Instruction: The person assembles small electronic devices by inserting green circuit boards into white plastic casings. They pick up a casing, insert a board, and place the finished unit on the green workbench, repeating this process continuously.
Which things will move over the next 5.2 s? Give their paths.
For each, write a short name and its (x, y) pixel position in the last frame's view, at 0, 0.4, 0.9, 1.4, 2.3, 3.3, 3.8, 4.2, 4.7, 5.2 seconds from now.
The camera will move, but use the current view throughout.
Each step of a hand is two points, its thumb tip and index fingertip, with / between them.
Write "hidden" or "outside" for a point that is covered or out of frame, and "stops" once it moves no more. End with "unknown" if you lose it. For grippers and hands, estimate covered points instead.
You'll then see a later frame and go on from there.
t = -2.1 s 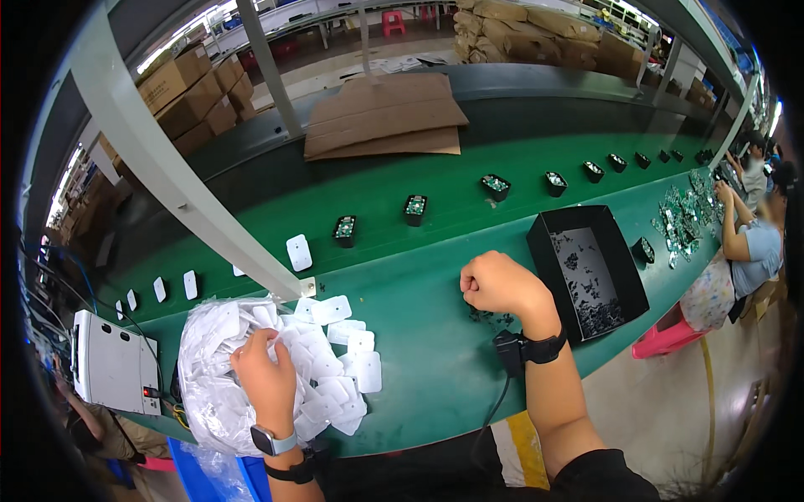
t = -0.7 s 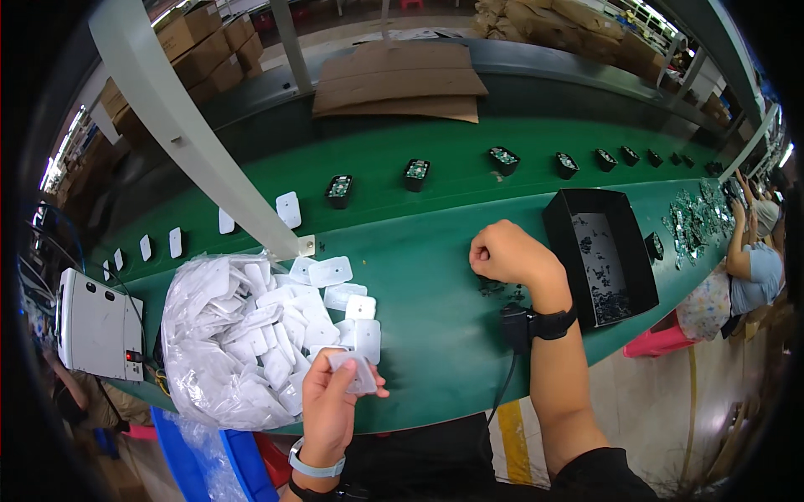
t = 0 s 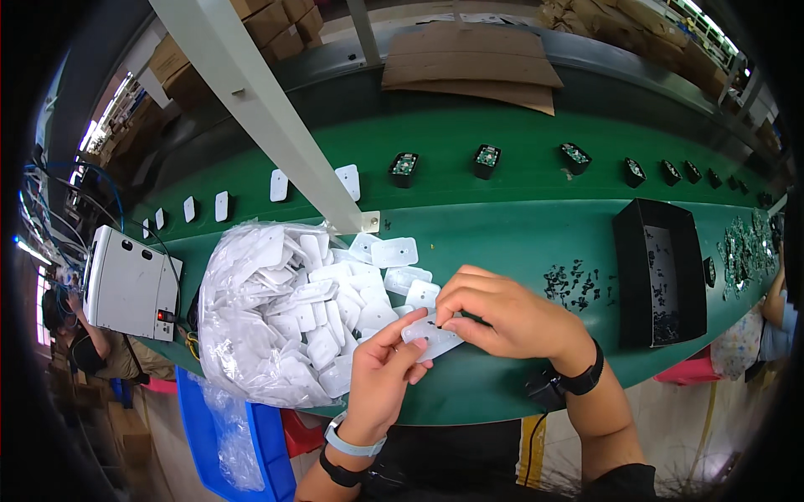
white plastic cover: (430, 336) (397, 325) (394, 345) (395, 348) (353, 348) (418, 332) (421, 336) (422, 345) (429, 351) (431, 342)
black casing with circuit board: (403, 168) (403, 168) (403, 168) (403, 168) (388, 166) (453, 340) (444, 345) (442, 348) (454, 350) hidden
tiny black button: (438, 326) (414, 348) hidden hidden (358, 344) (418, 324) hidden hidden hidden (431, 342)
left hand: (421, 340)/(423, 312) (377, 311)/(394, 299) (402, 353)/(406, 326) (402, 357)/(411, 352) (347, 347)/(358, 339) (406, 352)/(409, 317) (424, 367)/(419, 332) (424, 372)/(416, 334) (430, 375)/(424, 335) (410, 371)/(432, 345)
right hand: (452, 328)/(446, 322) (432, 350)/(429, 343) (425, 348)/(419, 338) (425, 353)/(421, 342) (386, 199)/(369, 179) (456, 342)/(451, 312) (447, 352)/(436, 325) (444, 357)/(426, 327) (449, 360)/(431, 333) (456, 348)/(434, 333)

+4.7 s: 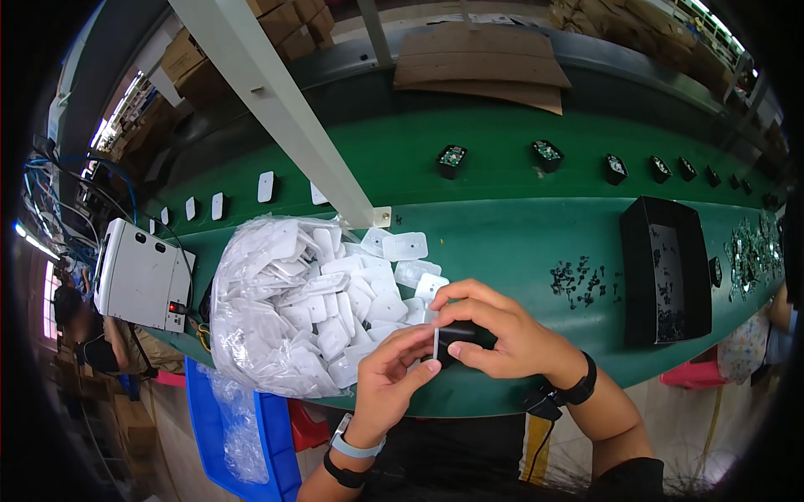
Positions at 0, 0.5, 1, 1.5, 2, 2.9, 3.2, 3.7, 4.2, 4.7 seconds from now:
white plastic cover: (436, 343) (440, 334) (440, 330) (440, 330) (439, 331) (440, 330) (439, 329) (443, 326) hidden hidden
black casing with circuit board: (460, 341) hidden hidden hidden hidden hidden hidden hidden (369, 346) (337, 337)
left hand: (436, 366)/(432, 327) (417, 362)/(439, 336) (417, 360)/(438, 333) (422, 360)/(437, 332) (417, 360)/(438, 333) (417, 361)/(440, 333) (417, 361)/(440, 333) (419, 357)/(441, 330) (407, 366)/(391, 328) (375, 360)/(365, 331)
right hand: (455, 352)/(438, 324) (462, 341)/(441, 324) (463, 338)/(445, 321) (453, 345)/(442, 318) (454, 347)/(440, 319) (453, 348)/(440, 319) (453, 348)/(441, 319) (449, 345)/(446, 313) (418, 363)/(406, 309) (398, 342)/(382, 295)

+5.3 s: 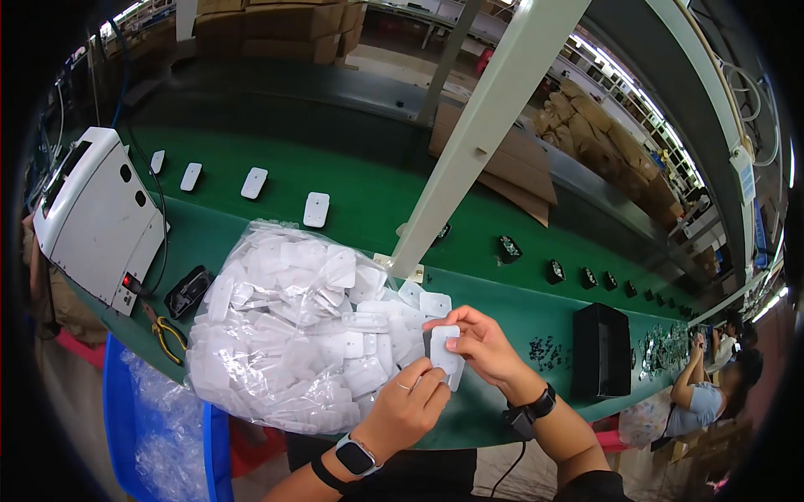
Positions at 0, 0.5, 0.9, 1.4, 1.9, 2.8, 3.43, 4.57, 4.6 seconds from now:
white plastic cover: (445, 348) (461, 244) (469, 242) stops
black casing with circuit board: (428, 344) (463, 248) hidden hidden hidden hidden hidden hidden hidden
white plastic cover: hidden hidden hidden (377, 361) (420, 415) (443, 405) (456, 382) (400, 403) (398, 405)
tiny black button: hidden hidden hidden hidden hidden hidden (469, 379) (405, 401) (404, 404)
left hand: (436, 395)/(442, 385) (390, 365)/(394, 345) (353, 335)/(358, 322) (375, 365)/(374, 354) (420, 415)/(421, 403) (430, 417)/(441, 414) (452, 403)/(447, 386) (401, 404)/(398, 391) (400, 406)/(397, 394)
right hand: (445, 344)/(447, 325) (458, 241)/(462, 232) (540, 279)/(539, 276) (537, 335)/(538, 336) (533, 330)/(533, 331) (519, 335)/(525, 326) (469, 381)/(491, 374) (440, 239)/(428, 222) (436, 231)/(419, 213)

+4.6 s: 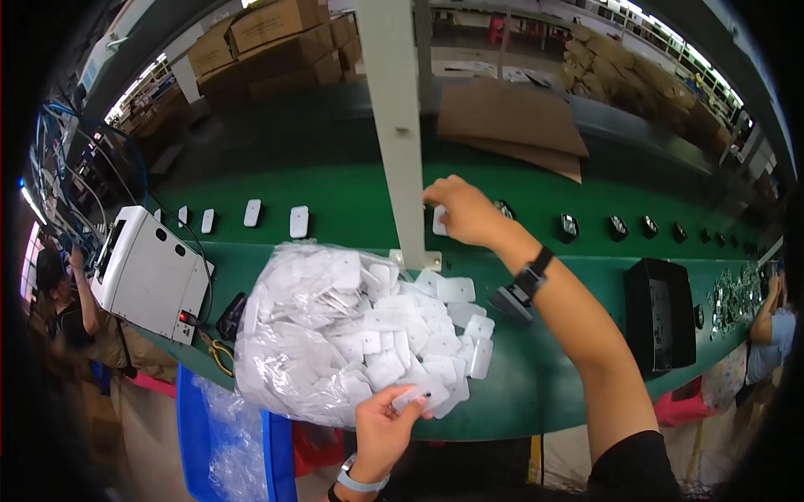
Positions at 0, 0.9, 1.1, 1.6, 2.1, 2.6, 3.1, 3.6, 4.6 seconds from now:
white plastic cover: (421, 397) (457, 373) (452, 358) (441, 359) (447, 365) (447, 362) (500, 267) (510, 219) (486, 217)
black casing with circuit board: (437, 218) (510, 322) (504, 335) (501, 337) (484, 347) (474, 361) (516, 267) hidden hidden
tiny black button: (427, 395) (461, 367) (458, 351) (448, 350) hidden hidden hidden hidden hidden
left hand: (421, 398)/(421, 386) (453, 376)/(468, 365) (439, 358)/(462, 345) (443, 369)/(444, 338) (457, 377)/(449, 350) (458, 383)/(450, 357) (451, 369)/(440, 352) (392, 345)/(392, 322) (452, 369)/(454, 362)
right hand: (448, 217)/(426, 203) (494, 329)/(487, 301) (513, 314)/(478, 304) (502, 341)/(482, 312) (480, 368)/(479, 335) (469, 377)/(461, 343) (500, 270)/(499, 248) (515, 219)/(518, 203) (571, 319)/(572, 318)

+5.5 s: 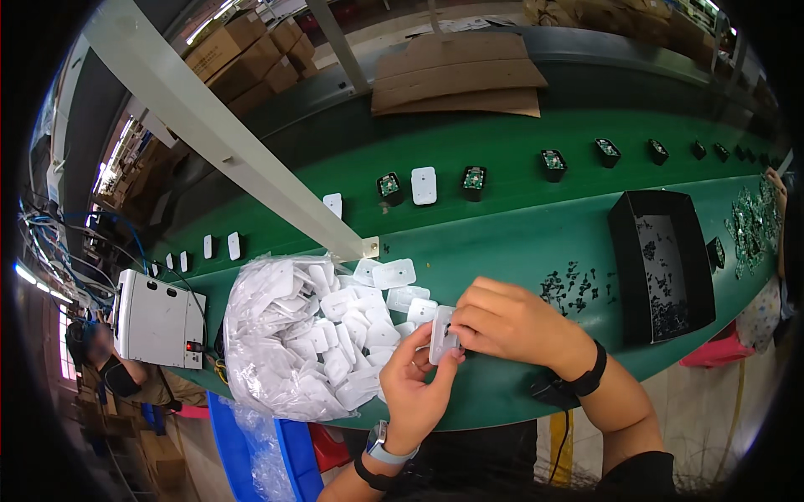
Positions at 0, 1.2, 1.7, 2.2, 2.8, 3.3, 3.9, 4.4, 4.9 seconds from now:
white plastic cover: (441, 335) (350, 362) (383, 340) (408, 339) (406, 352) (400, 357) (402, 361) (402, 368) (402, 347)
black casing with circuit board: (389, 188) hidden (413, 333) (425, 353) (420, 358) (412, 360) (411, 363) (414, 369) (402, 335)
tiny black button: (448, 328) (354, 360) (384, 332) (407, 331) hidden hidden hidden hidden hidden
left hand: (455, 352)/(438, 321) (346, 369)/(352, 360) (359, 347)/(380, 332) (397, 360)/(399, 333) (413, 381)/(406, 353) (410, 385)/(396, 348) (411, 390)/(397, 354) (416, 399)/(400, 363) (409, 366)/(397, 342)
right hand: (460, 331)/(467, 323) (386, 200)/(390, 178) (442, 342)/(422, 289) (429, 357)/(423, 326) (421, 365)/(421, 337) (418, 372)/(418, 347) (417, 376)/(420, 356) (419, 382)/(420, 362) (414, 360)/(412, 336)

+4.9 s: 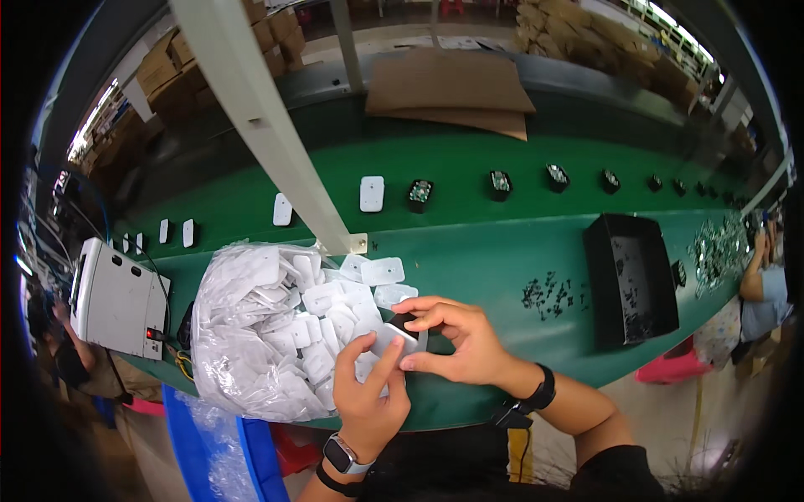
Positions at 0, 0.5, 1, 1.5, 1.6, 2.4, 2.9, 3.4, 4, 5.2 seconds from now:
white plastic cover: (394, 343) (447, 199) (436, 195) (436, 195) (436, 195) (426, 196) (404, 234) (374, 416) (374, 425) (402, 341)
black casing with circuit board: (406, 328) (462, 198) hidden hidden hidden hidden (427, 245) (347, 406) (348, 424) (427, 339)
tiny black button: hidden (447, 199) (436, 190) (436, 190) (436, 190) (417, 213) (401, 231) (370, 416) hidden hidden
left hand: (398, 364)/(393, 337) (350, 348)/(337, 315) (337, 338)/(322, 310) (332, 326)/(319, 296) (334, 323)/(324, 292) (350, 352)/(332, 318) (349, 369)/(335, 338) (370, 431)/(354, 385) (366, 437)/(338, 398) (382, 387)/(369, 357)
right hand: (409, 356)/(409, 331) (454, 195)/(453, 180) (509, 216)/(508, 211) (548, 275)/(545, 267) (548, 275)/(547, 267) (410, 212)/(435, 200) (410, 261)/(425, 242) (387, 440)/(388, 415) (375, 453)/(363, 401) (403, 353)/(395, 319)

